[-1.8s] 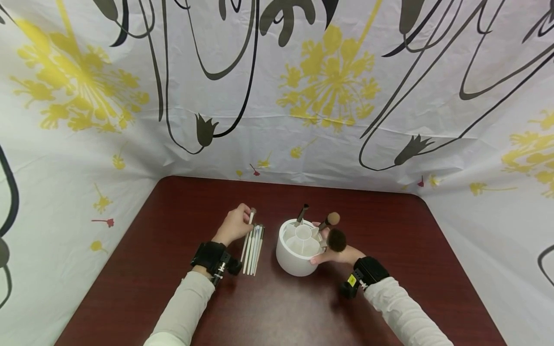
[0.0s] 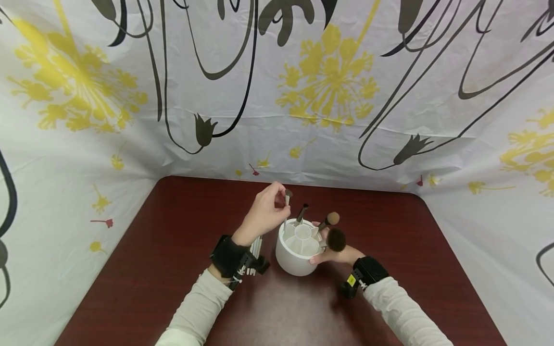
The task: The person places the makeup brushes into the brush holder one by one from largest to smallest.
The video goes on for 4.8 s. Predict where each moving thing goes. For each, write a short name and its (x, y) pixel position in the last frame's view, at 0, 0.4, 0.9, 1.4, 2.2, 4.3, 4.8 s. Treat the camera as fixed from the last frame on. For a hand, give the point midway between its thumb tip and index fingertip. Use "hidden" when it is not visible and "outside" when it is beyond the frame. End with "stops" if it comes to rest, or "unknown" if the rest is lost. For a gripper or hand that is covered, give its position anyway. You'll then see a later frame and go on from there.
left hand: (288, 203) (287, 206) (287, 210) (288, 214) (288, 218) (261, 232) (260, 234)

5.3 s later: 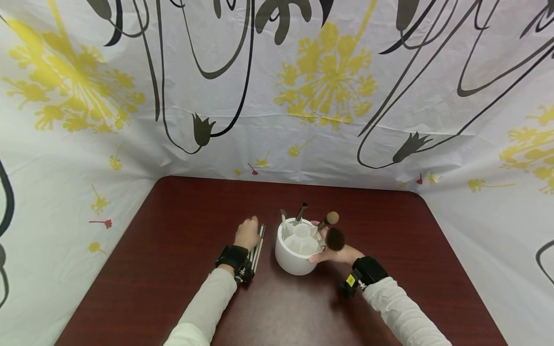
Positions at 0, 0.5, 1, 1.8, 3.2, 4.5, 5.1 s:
thin white brush with pale tip: (253, 248) (254, 247) (255, 244) (257, 234) (271, 211) (282, 216) (283, 221)
left hand: (260, 230) (262, 231) (261, 228) (263, 220) (274, 194) (283, 205) (284, 214)

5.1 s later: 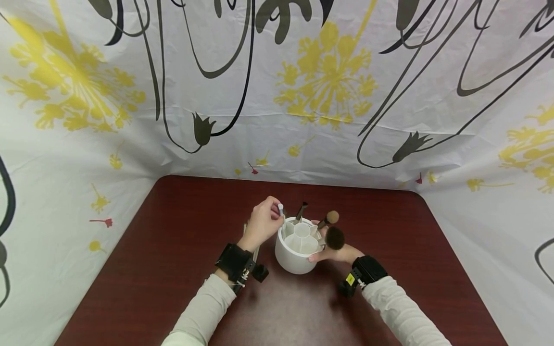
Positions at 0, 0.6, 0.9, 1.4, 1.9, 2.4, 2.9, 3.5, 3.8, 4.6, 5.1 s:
thin white brush with dark tip: (247, 247) (247, 247) (247, 247) (247, 247) (247, 247) (247, 247) (247, 246) (248, 243) (249, 242) (255, 236) (262, 228)
left hand: (284, 213) (282, 214) (273, 204) (260, 205) (254, 219) (254, 227) (252, 230) (254, 232) (254, 231) (262, 222) (267, 216)

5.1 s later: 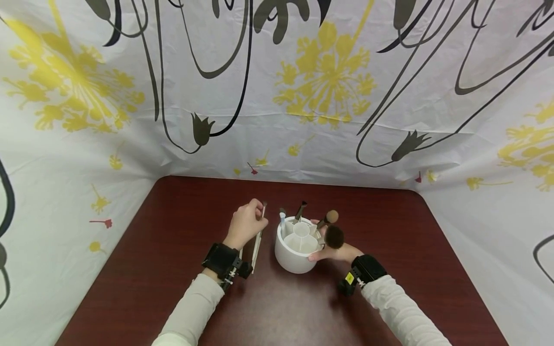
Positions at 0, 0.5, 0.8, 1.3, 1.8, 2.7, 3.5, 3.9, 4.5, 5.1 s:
thin white brush with dark tip: (261, 228) (265, 222) (270, 220) (277, 214) (281, 214) (281, 222) (283, 224) (290, 216) stops
left hand: (266, 215) (271, 207) (274, 205) (280, 200) (281, 203) (283, 216) (283, 222) (269, 216) (256, 217) (251, 222)

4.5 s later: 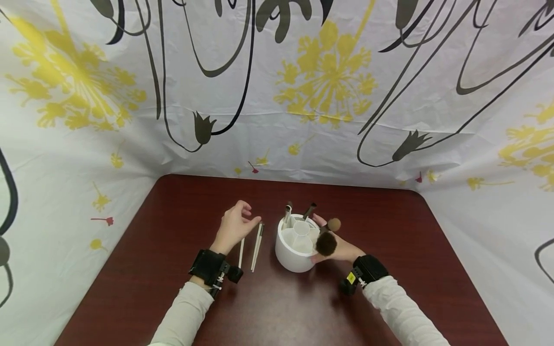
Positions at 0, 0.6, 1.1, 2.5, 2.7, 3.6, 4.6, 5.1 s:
slim white fine-tipped brush: (241, 247) (241, 247) (241, 247) (243, 246) (243, 246) (245, 241) (258, 220) (268, 210)
left hand: (257, 216) (252, 221) (247, 226) (246, 237) (246, 238) (248, 232) (260, 210) (269, 201)

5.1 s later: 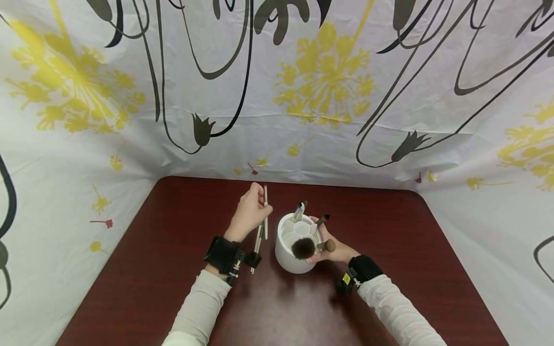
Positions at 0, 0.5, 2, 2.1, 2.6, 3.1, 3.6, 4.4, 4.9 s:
slim white fine-tipped brush: (266, 211) (275, 202) (283, 211) (284, 212) (284, 215) (285, 216) (286, 222) stops
left hand: (268, 202) (274, 195) (284, 203) (284, 204) (285, 210) (285, 213) (287, 214) (278, 206) (268, 213)

